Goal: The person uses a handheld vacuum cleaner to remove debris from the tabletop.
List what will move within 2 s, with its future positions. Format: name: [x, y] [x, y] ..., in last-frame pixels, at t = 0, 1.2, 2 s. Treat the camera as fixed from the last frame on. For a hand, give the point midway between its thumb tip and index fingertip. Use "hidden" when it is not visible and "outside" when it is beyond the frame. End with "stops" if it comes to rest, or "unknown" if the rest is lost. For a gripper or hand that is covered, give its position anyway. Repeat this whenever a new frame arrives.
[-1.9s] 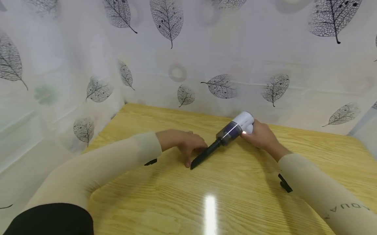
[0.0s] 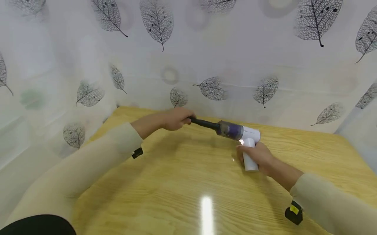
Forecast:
left hand: [193, 123] [197, 130] [196, 133]
right hand: [240, 147] [250, 153] [250, 150]

